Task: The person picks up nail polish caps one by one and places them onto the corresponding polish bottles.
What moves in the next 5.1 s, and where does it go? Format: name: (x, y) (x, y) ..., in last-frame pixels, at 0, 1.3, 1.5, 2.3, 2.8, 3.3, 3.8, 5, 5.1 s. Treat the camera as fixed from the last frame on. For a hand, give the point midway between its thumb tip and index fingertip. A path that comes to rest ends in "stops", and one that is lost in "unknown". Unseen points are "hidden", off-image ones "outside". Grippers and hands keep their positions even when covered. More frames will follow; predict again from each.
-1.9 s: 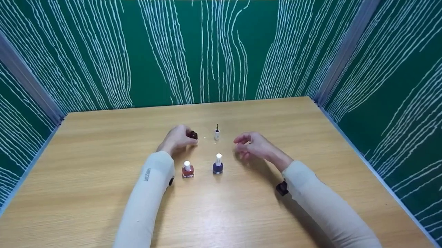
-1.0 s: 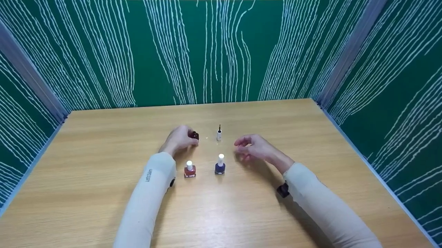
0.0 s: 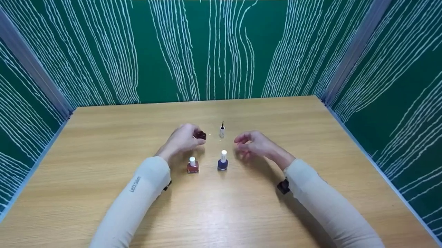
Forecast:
dark red nail polish bottle: (200, 136) (205, 180) (207, 181) (203, 183) stops
white nail polish cap with brush: (222, 132) (222, 132) (222, 132) (222, 132) (222, 131) (222, 132) (228, 130) (241, 146) (245, 145)
left hand: (213, 138) (216, 183) (217, 184) (214, 186) (214, 185) (214, 185) (214, 184) (217, 186) (216, 187)
right hand: (245, 143) (241, 138) (240, 138) (235, 131) (229, 130) (229, 131) (235, 131) (249, 148) (251, 148)

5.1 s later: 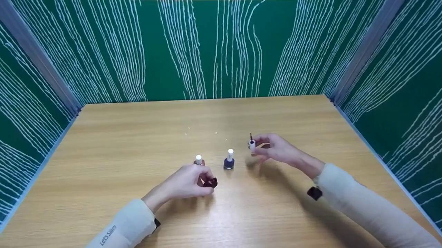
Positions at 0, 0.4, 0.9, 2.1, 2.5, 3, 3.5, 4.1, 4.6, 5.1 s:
dark red nail polish bottle: (211, 183) (213, 184) (215, 182) (222, 174) (223, 173) stops
white nail polish cap with brush: (252, 145) (262, 156) (265, 160) (258, 158) (258, 153) (258, 153) (255, 151) (250, 153) stops
left hand: (222, 186) (225, 186) (228, 185) (234, 177) (237, 176) stops
right hand: (258, 147) (269, 158) (271, 161) (265, 159) (264, 153) (264, 150) (262, 150) (256, 152) (256, 154) (254, 156)

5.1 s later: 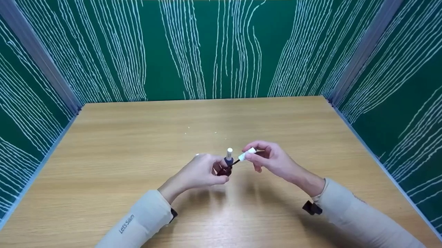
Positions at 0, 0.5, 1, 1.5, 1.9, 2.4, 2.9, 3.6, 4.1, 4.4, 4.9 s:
white nail polish cap with brush: (247, 154) (245, 156) (242, 158) (241, 160) (240, 162) (239, 162) (240, 164) (237, 166) (238, 162) (238, 159) (240, 165)
right hand: (253, 154) (251, 156) (249, 158) (246, 160) (245, 162) (245, 163) (246, 166) (251, 164) (253, 168) (256, 165) (253, 166)

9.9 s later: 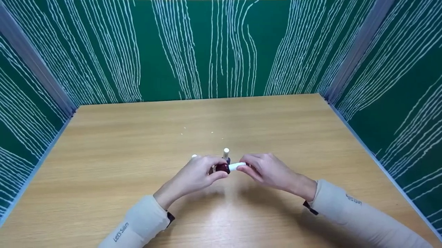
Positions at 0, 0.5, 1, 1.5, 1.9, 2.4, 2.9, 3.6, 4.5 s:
dark red nail polish bottle: (222, 168) (221, 169) (220, 169) (221, 170) (221, 169) (235, 170) (252, 168) (254, 165) (254, 163)
white nail polish cap with brush: (237, 166) (236, 167) (235, 166) (235, 167) (235, 167) (243, 163) (255, 161) (257, 157) (256, 155)
left hand: (237, 172) (236, 172) (235, 172) (236, 171) (236, 171) (248, 171) (263, 170) (264, 164) (260, 163)
right hand: (247, 168) (244, 167) (243, 167) (243, 167) (243, 167) (251, 163) (266, 164) stops

